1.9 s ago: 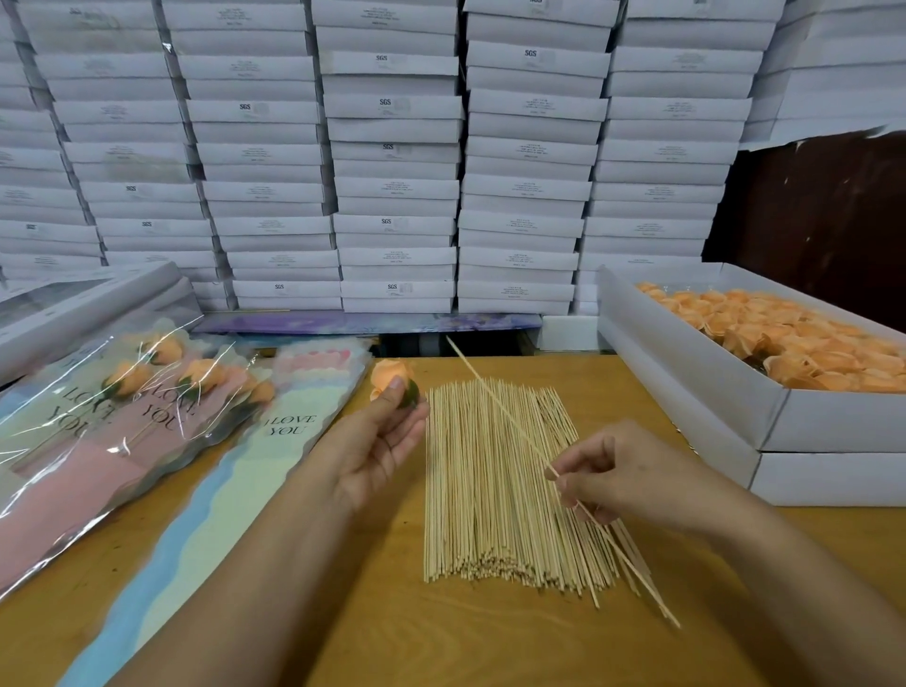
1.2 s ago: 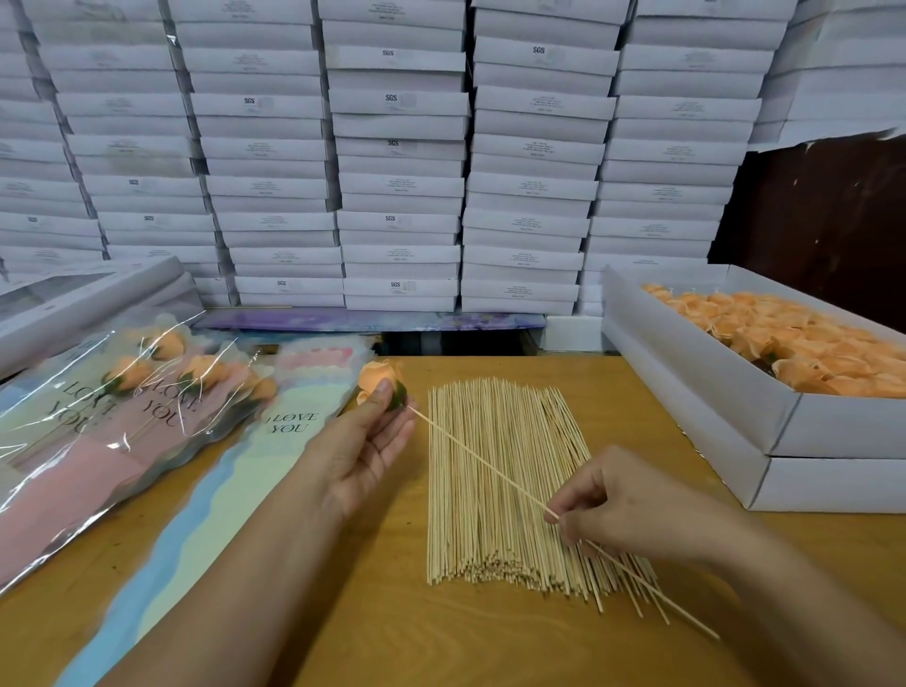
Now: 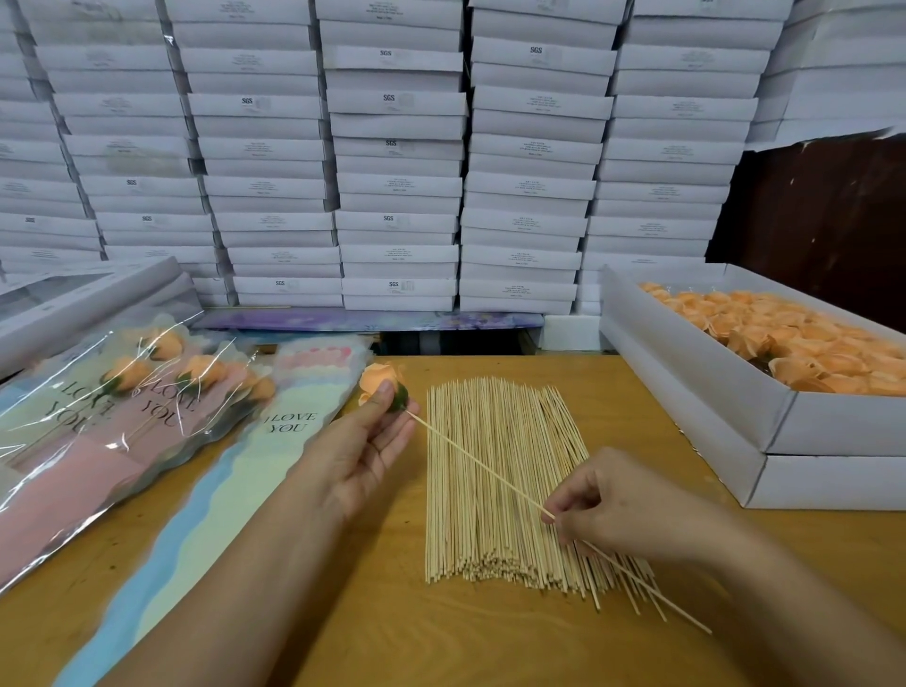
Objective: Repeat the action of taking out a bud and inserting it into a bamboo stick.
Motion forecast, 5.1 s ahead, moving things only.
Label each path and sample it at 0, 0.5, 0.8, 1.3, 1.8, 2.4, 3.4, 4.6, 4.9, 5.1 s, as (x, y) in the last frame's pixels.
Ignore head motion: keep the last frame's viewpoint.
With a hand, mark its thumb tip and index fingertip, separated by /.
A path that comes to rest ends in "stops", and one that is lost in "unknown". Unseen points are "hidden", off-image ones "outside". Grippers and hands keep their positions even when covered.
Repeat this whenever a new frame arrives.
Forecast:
orange rose bud: (382, 384) (377, 382) (382, 382) (383, 384) (380, 383) (378, 384) (386, 378) (559, 302) (570, 300) (567, 299)
thin bamboo stick: (555, 518) (547, 505) (543, 499) (543, 500) (541, 496) (539, 499) (521, 541) (540, 481) stops
clear "LOVE YOU" bag with pale green insert: (242, 486) (242, 486) (242, 486) (242, 486) (242, 486) (242, 486) (242, 486) (238, 503) stops
left hand: (398, 391)/(402, 393) (395, 386)/(399, 387) (400, 389)/(407, 391) (401, 391)/(408, 391) (397, 388)/(406, 391) (398, 389)/(405, 391) (399, 378)/(411, 390) (287, 444)/(255, 433) (283, 454)/(242, 435) (282, 454)/(241, 430)
right hand: (557, 524)/(543, 535) (524, 510)/(537, 506) (517, 494)/(538, 507) (521, 486)/(535, 516) (521, 480)/(530, 514) (515, 486)/(531, 512) (492, 531)/(502, 547) (535, 473)/(520, 450) (538, 465)/(527, 444) (539, 467)/(525, 445)

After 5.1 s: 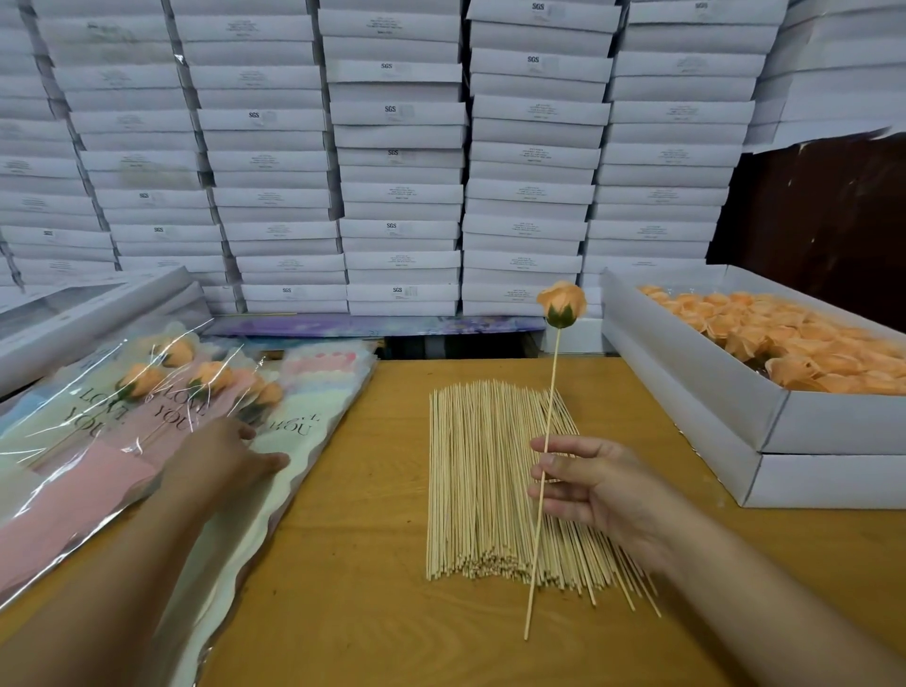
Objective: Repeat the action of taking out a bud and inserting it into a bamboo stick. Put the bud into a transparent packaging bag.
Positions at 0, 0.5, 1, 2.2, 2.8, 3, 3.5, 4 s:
orange rose bud: (562, 303) (551, 306) (529, 308) (508, 307) (419, 337) (450, 319) (486, 309) (489, 300)
thin bamboo stick: (542, 479) (541, 484) (540, 489) (541, 495) (499, 528) (510, 510) (523, 502) (522, 499)
clear "LOVE YOU" bag with pale green insert: (248, 506) (279, 512) (397, 525) (451, 563) (446, 618) (450, 618) (452, 625) (442, 621)
left hand: (288, 456)/(249, 434) (303, 430)/(313, 418) (413, 465)/(429, 397) (448, 469)/(461, 415) (457, 477)/(464, 469) (453, 475)/(465, 469) (466, 489)/(475, 481) (470, 503)/(474, 482)
right hand: (536, 467)/(523, 446) (531, 469)/(521, 454) (529, 471)/(515, 455) (524, 473)/(507, 455) (482, 531)/(469, 516) (496, 509)/(480, 493) (505, 488)/(494, 473) (506, 484)/(494, 465)

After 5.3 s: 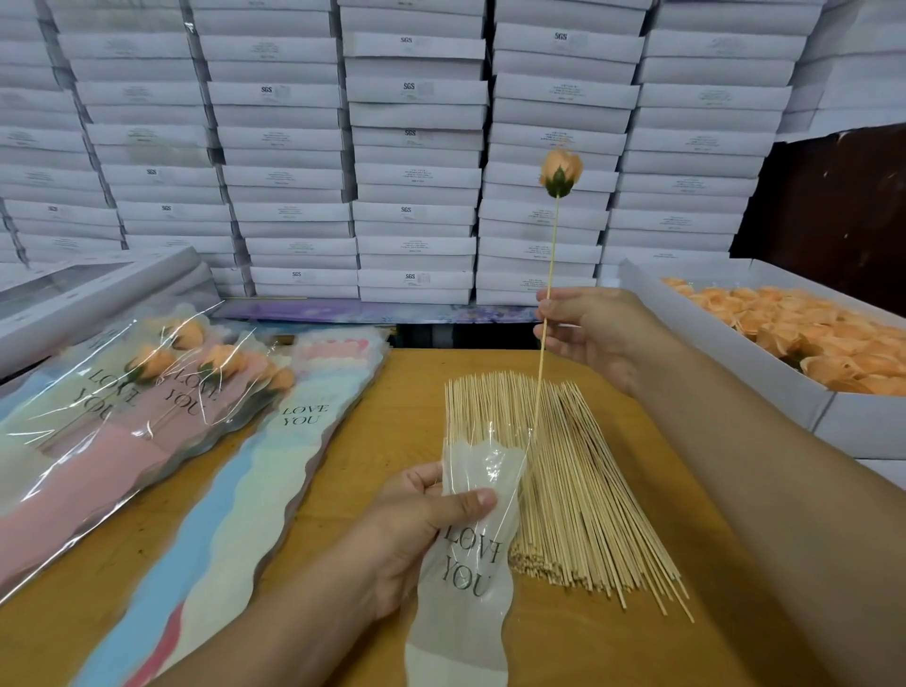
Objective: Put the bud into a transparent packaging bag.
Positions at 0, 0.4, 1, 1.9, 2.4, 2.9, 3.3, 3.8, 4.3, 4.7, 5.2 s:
orange rose bud: (561, 171) (532, 195) (507, 241) (518, 296) (527, 326) (499, 370) (499, 372) (502, 394) (488, 420) (470, 440) (462, 438)
thin bamboo stick: (545, 326) (528, 350) (490, 409) (498, 484) (497, 516) (487, 547) (487, 546) (486, 560) (466, 574) (480, 589) (459, 586)
clear "LOVE YOU" bag with pale green insert: (457, 630) (457, 630) (472, 631) (468, 642) (471, 646) (459, 643) (464, 638) (464, 641) (452, 632) (472, 647) (443, 641)
left hand: (499, 515)/(491, 480) (493, 508)/(483, 479) (492, 499)/(477, 472) (508, 520)/(490, 483) (524, 526)/(487, 480) (500, 501)/(479, 480) (500, 495)/(469, 469) (505, 514)/(484, 485) (496, 507)/(477, 477) (480, 478)/(479, 478) (455, 442)/(476, 463)
right hand: (536, 311)/(534, 299) (519, 338)/(515, 328) (479, 398)/(478, 391) (500, 384)/(496, 391) (506, 363)/(504, 375) (480, 408)/(478, 419) (514, 346)/(515, 343) (510, 370)/(489, 369) (494, 387)/(472, 397) (475, 423)/(453, 419) (469, 418)/(450, 424)

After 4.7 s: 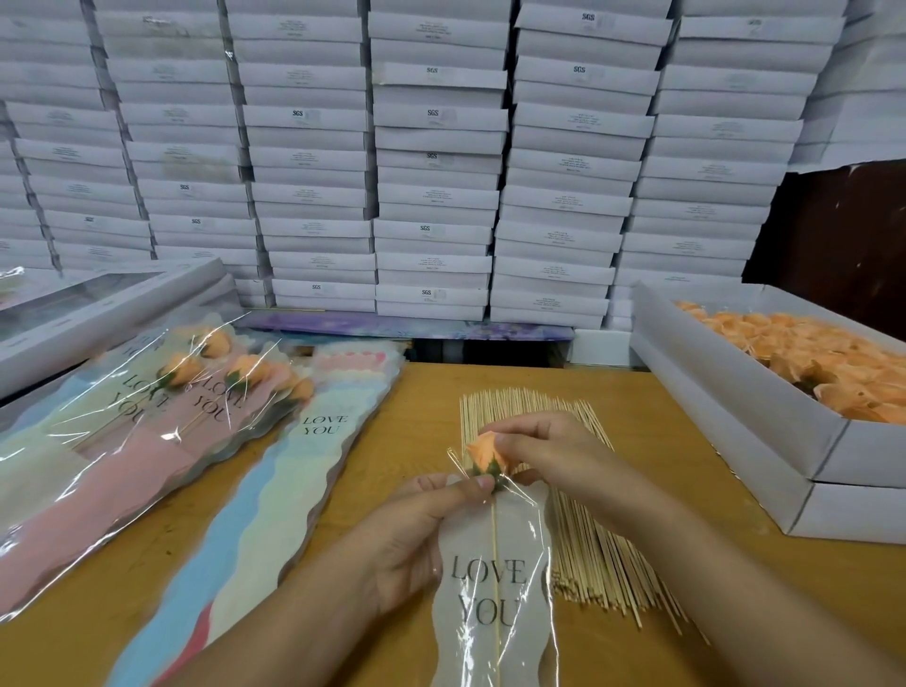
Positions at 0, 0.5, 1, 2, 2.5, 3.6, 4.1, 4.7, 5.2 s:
orange rose bud: (488, 455) (481, 453) (473, 484) (483, 490) (472, 528) (481, 484) (494, 454) (522, 413) (524, 409)
thin bamboo stick: (497, 602) (477, 598) (463, 618) (470, 632) (473, 660) (480, 626) (496, 598) (500, 554) (510, 551)
clear "LOVE YOU" bag with pale green insert: (490, 659) (462, 652) (450, 650) (459, 653) (465, 667) (470, 626) (494, 584) (489, 550) (507, 545)
left hand: (499, 492)/(497, 492) (476, 456)/(494, 478) (450, 441)/(480, 461) (477, 466)/(468, 453) (463, 481)/(459, 460) (444, 430)/(467, 452) (458, 433)/(487, 455) (523, 538)/(523, 520) (521, 534)/(531, 522)
right hand: (494, 438)/(473, 434) (488, 433)/(470, 438) (470, 444)/(459, 464) (495, 408)/(479, 456) (467, 483)/(470, 509) (486, 436)/(495, 425) (483, 512)/(478, 499) (511, 461)/(514, 461) (525, 472)/(526, 456)

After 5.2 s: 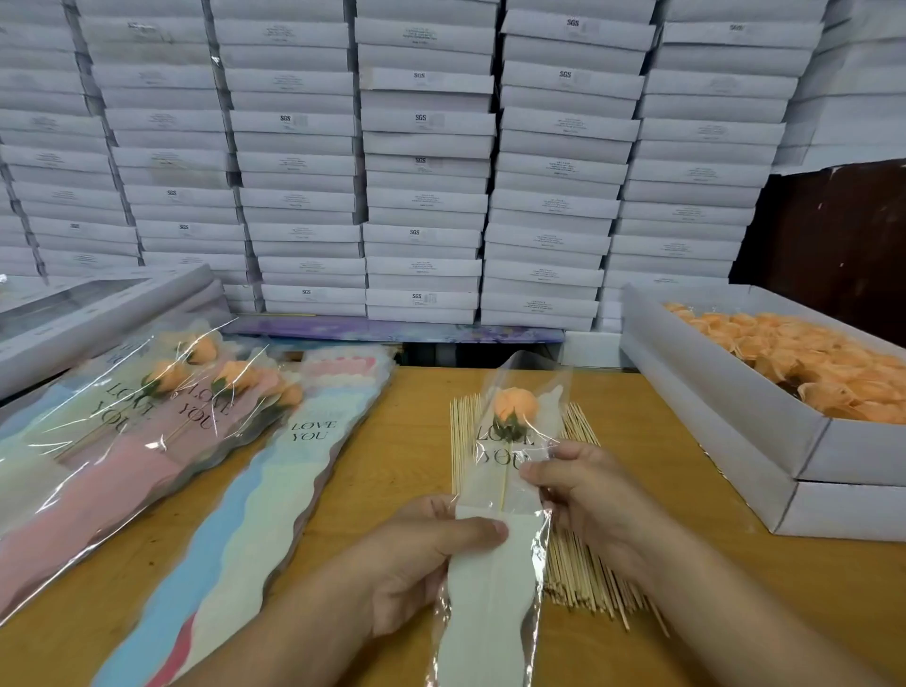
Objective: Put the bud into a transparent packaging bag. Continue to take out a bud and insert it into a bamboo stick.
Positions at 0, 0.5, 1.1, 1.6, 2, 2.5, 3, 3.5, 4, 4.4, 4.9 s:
orange rose bud: (512, 412) (509, 411) (400, 319) (247, 366) (219, 371) (252, 403) (250, 429) stops
thin bamboo stick: (497, 555) (506, 556) (339, 464) (135, 467) (112, 469) (141, 481) (127, 500) (136, 493) stops
clear "LOVE YOU" bag with pale green insert: (494, 550) (503, 553) (327, 479) (111, 485) (84, 481) (108, 492) (103, 506) (114, 498) stops
left hand: (508, 538)/(518, 526) (519, 550)/(525, 532) (365, 428)/(372, 428) (168, 457)/(153, 438) (122, 458)/(104, 443) (142, 453)/(121, 454) (135, 482)/(113, 476) (176, 438)/(167, 412) (373, 497)/(378, 485) stops
right hand: (512, 475)/(514, 459) (502, 482)/(498, 473) (540, 439)/(516, 445) (551, 441)/(530, 441) (551, 448)/(531, 444) (555, 447)/(533, 443) (556, 444)/(536, 441) (583, 431)/(564, 425) (691, 349)/(667, 325) (765, 380)/(771, 390) (761, 373)/(773, 390)

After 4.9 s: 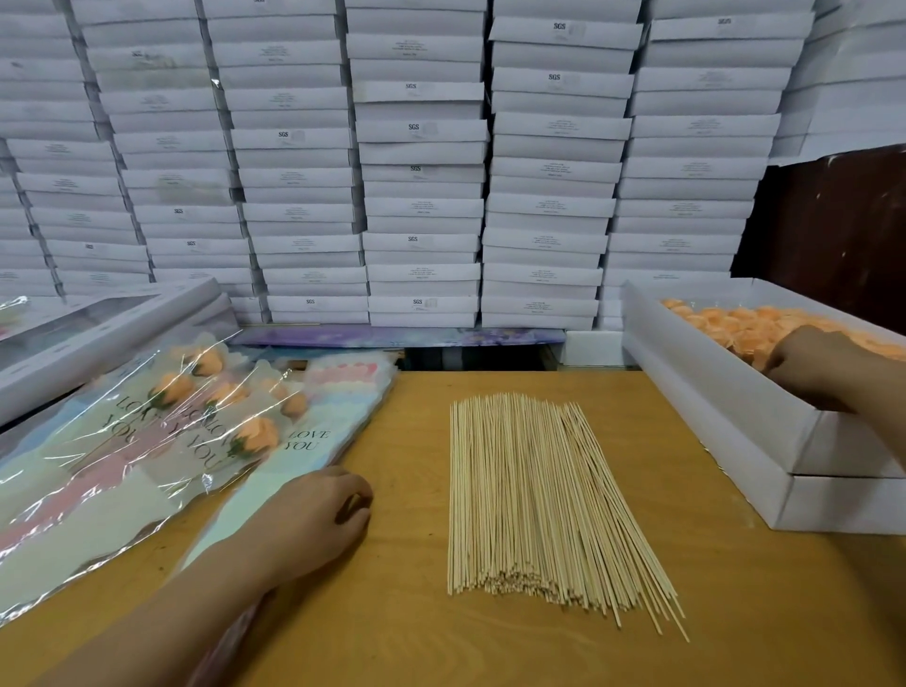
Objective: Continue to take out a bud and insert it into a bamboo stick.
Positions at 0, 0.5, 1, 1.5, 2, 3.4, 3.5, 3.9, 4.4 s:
orange rose bud: hidden hidden hidden hidden hidden (495, 475) (494, 475) (450, 441) (440, 447)
left hand: (373, 502)/(381, 486) (374, 500)/(382, 484) (374, 502)/(382, 483) (374, 501)/(383, 482) (373, 501)/(382, 482) (511, 499)/(508, 483) (509, 495)/(508, 488) (469, 451)/(467, 447) (455, 458)/(461, 457)
right hand: (758, 367)/(772, 383) (761, 362)/(784, 386) (753, 371)/(746, 377) (778, 376)/(773, 378) (766, 366)/(759, 364) (500, 455)/(484, 470) (496, 458)/(480, 468) (584, 428)/(569, 419) (567, 495)/(602, 513)

